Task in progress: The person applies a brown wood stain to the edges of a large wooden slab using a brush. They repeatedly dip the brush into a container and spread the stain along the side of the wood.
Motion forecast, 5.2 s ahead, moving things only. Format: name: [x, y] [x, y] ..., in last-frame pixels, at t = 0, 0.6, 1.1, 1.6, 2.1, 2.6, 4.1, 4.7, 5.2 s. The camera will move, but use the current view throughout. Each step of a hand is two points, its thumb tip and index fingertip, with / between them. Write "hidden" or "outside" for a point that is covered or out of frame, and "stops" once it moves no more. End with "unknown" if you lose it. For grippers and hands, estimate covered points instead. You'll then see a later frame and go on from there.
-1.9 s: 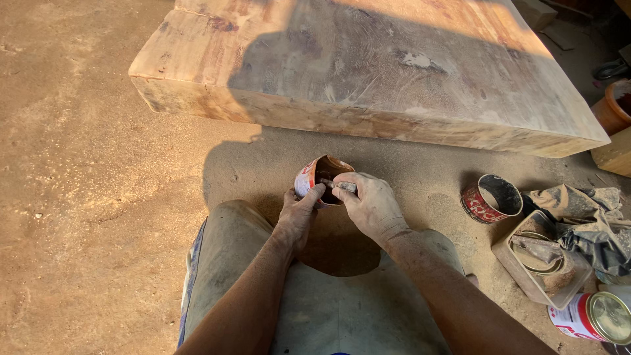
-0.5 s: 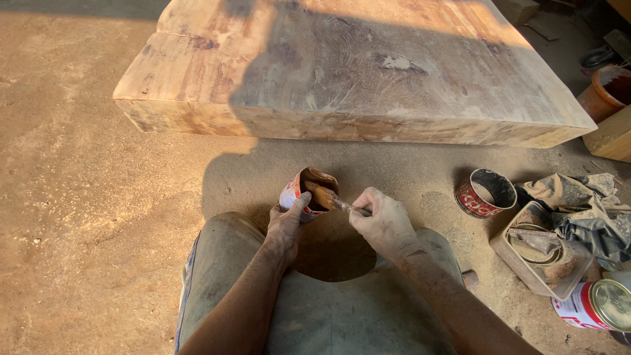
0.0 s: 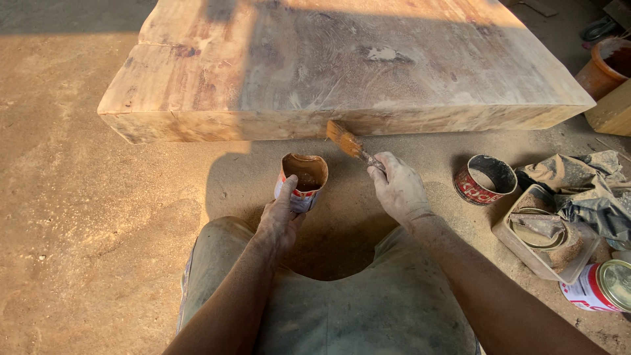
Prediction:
small red and white stain can: [301, 181] [295, 204] [303, 203] [300, 202] [293, 204] [301, 204] [295, 195] [292, 194] [297, 195]
paintbrush: [353, 147] [310, 154] [410, 146] [404, 138] [294, 153] [346, 135] [387, 143] [308, 198] [321, 187]
left hand: [292, 179]/[292, 193] [295, 202]/[293, 219] [295, 202]/[289, 217] [292, 202]/[287, 218] [292, 204]/[288, 221] [293, 201]/[290, 217] [291, 198]/[277, 211] [299, 200]/[272, 206] [299, 198]/[271, 210]
right hand: [371, 167]/[377, 158] [320, 175]/[323, 175] [387, 168]/[387, 170] [404, 164]/[406, 165] [317, 179]/[321, 179] [350, 168]/[349, 169] [393, 170]/[396, 167] [310, 207]/[314, 207] [336, 204]/[339, 204]

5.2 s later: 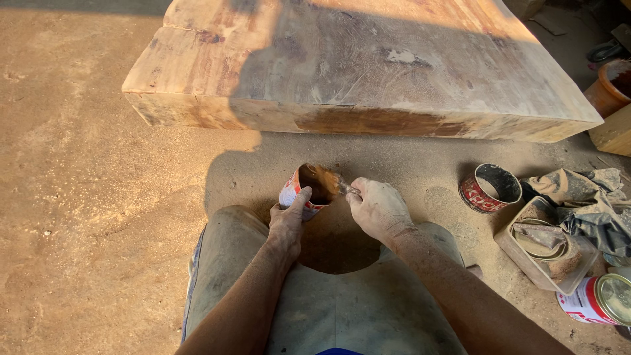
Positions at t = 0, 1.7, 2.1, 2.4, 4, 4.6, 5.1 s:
small red and white stain can: [308, 191] [291, 195] [306, 190] [299, 195] [312, 195] [334, 191] [364, 190]
paintbrush: [334, 183] [289, 132] [216, 139] [355, 132] [329, 142] [423, 146] [387, 193]
left hand: [310, 194]/[280, 205] [297, 190]/[281, 218] [296, 191]/[279, 219] [296, 192]/[279, 218] [313, 195]/[291, 215] [328, 188]/[324, 197] [368, 194]/[339, 197]
right hand: [349, 202]/[351, 201] [304, 154]/[304, 157] [239, 169]/[244, 161] [356, 154]/[353, 158] [343, 166]/[343, 165] [422, 166]/[426, 166] [391, 199]/[389, 199]

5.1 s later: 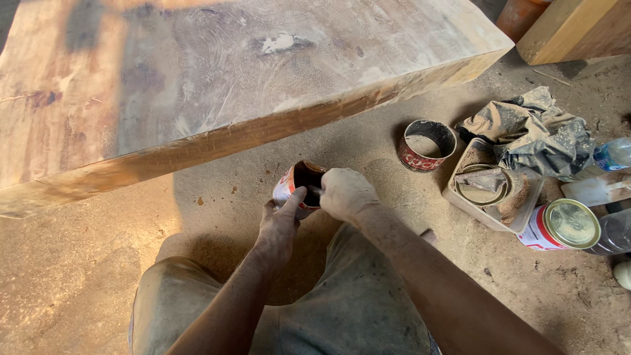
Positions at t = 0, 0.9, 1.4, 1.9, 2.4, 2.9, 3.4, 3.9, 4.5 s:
small red and white stain can: [300, 187] [316, 186] [314, 169] [295, 201] [298, 209] [292, 209] [288, 211] [290, 208] [283, 210]
paintbrush: [317, 190] [346, 176] [355, 133] [340, 117] [418, 94] [419, 102] [392, 106] [339, 112] [362, 99]
left hand: [301, 195]/[279, 201] [311, 181]/[301, 199] [303, 164]/[301, 185] [285, 195]/[285, 215] [287, 203]/[286, 221] [280, 206]/[277, 224] [276, 206]/[277, 223] [280, 205]/[275, 224] [271, 207]/[270, 225]
right hand: [320, 196]/[322, 194] [361, 194]/[364, 191] [373, 153]/[373, 148] [341, 141]/[343, 142] [413, 116]/[417, 111] [417, 130]/[421, 124] [395, 132]/[398, 129] [352, 140]/[347, 138] [379, 132]/[376, 123]

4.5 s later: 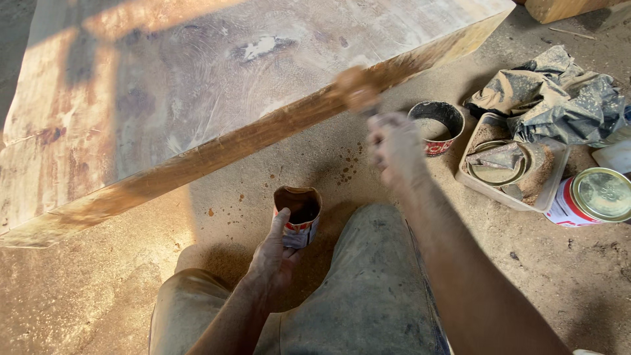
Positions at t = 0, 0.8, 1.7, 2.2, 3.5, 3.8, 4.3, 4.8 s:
small red and white stain can: [297, 215] [293, 223] [291, 219] [295, 214] [324, 177] [331, 179] [338, 177] [346, 161]
paintbrush: [362, 95] [404, 94] [374, 96] [324, 123] [340, 165] [346, 174] [366, 163] [434, 70]
left hand: [283, 214]/[286, 230] [280, 219]/[282, 236] [277, 219]/[283, 234] [281, 213]/[287, 226] [325, 184]/[300, 188] [328, 178]/[320, 189] [332, 170]/[325, 190] [336, 156]/[336, 175]
right hand: [383, 127]/[379, 118] [399, 114]/[399, 108] [380, 124]/[381, 119] [344, 144]/[342, 142] [350, 172]/[354, 166] [362, 177]/[361, 177] [384, 170]/[379, 167] [436, 99]/[440, 85]

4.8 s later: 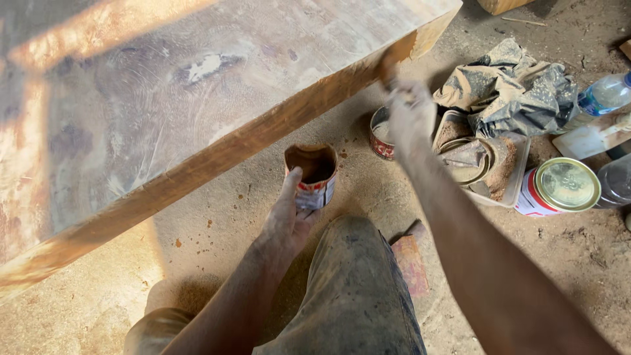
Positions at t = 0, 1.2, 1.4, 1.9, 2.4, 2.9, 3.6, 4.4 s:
small red and white stain can: [311, 175] [313, 194] [311, 195] [310, 195] [308, 196] [311, 197] [309, 198] [306, 202]
paintbrush: [388, 74] [436, 54] [352, 113] [339, 107] [386, 84] [433, 65] [318, 122] [467, 37]
left hand: [297, 173]/[304, 189] [297, 193]/[303, 206] [296, 193]/[302, 208] [297, 192]/[303, 208] [295, 194]/[298, 212] [298, 195]/[305, 211] [296, 196]/[300, 213] [292, 198]/[298, 215]
right hand: [394, 104]/[396, 89] [433, 79]/[440, 60] [372, 128]/[368, 112] [365, 130]/[361, 110] [394, 106]/[398, 88] [438, 87]/[441, 69] [354, 134]/[347, 115] [460, 48]/[460, 36]

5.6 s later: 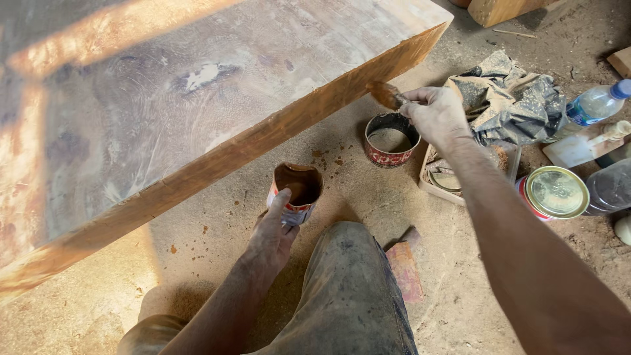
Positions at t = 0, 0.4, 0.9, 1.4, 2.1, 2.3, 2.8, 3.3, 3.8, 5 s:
small red and white stain can: [295, 192] [324, 173] [323, 175] [326, 173] [321, 181] [319, 187] [317, 185] [316, 192] [308, 197] [301, 194]
paintbrush: [388, 96] [336, 169] [347, 161] [421, 44] [439, 49] [422, 61] [457, 28] [416, 49] [467, 30] [374, 88]
left hand: [285, 193]/[280, 208] [325, 178]/[303, 189] [316, 171]/[309, 191] [315, 172]/[315, 188] [307, 181]/[308, 197] [306, 183]/[307, 197] [303, 186]/[306, 199] [303, 189]/[310, 203] [293, 196]/[300, 209] [288, 194]/[286, 211]
right hand: [397, 109]/[395, 100] [349, 170]/[342, 169] [374, 173]/[367, 169] [418, 76]/[418, 62] [432, 79]/[424, 76] [429, 71]/[423, 64] [453, 59]/[453, 42] [422, 73]/[424, 54] [479, 50]/[483, 36] [403, 110]/[399, 96]

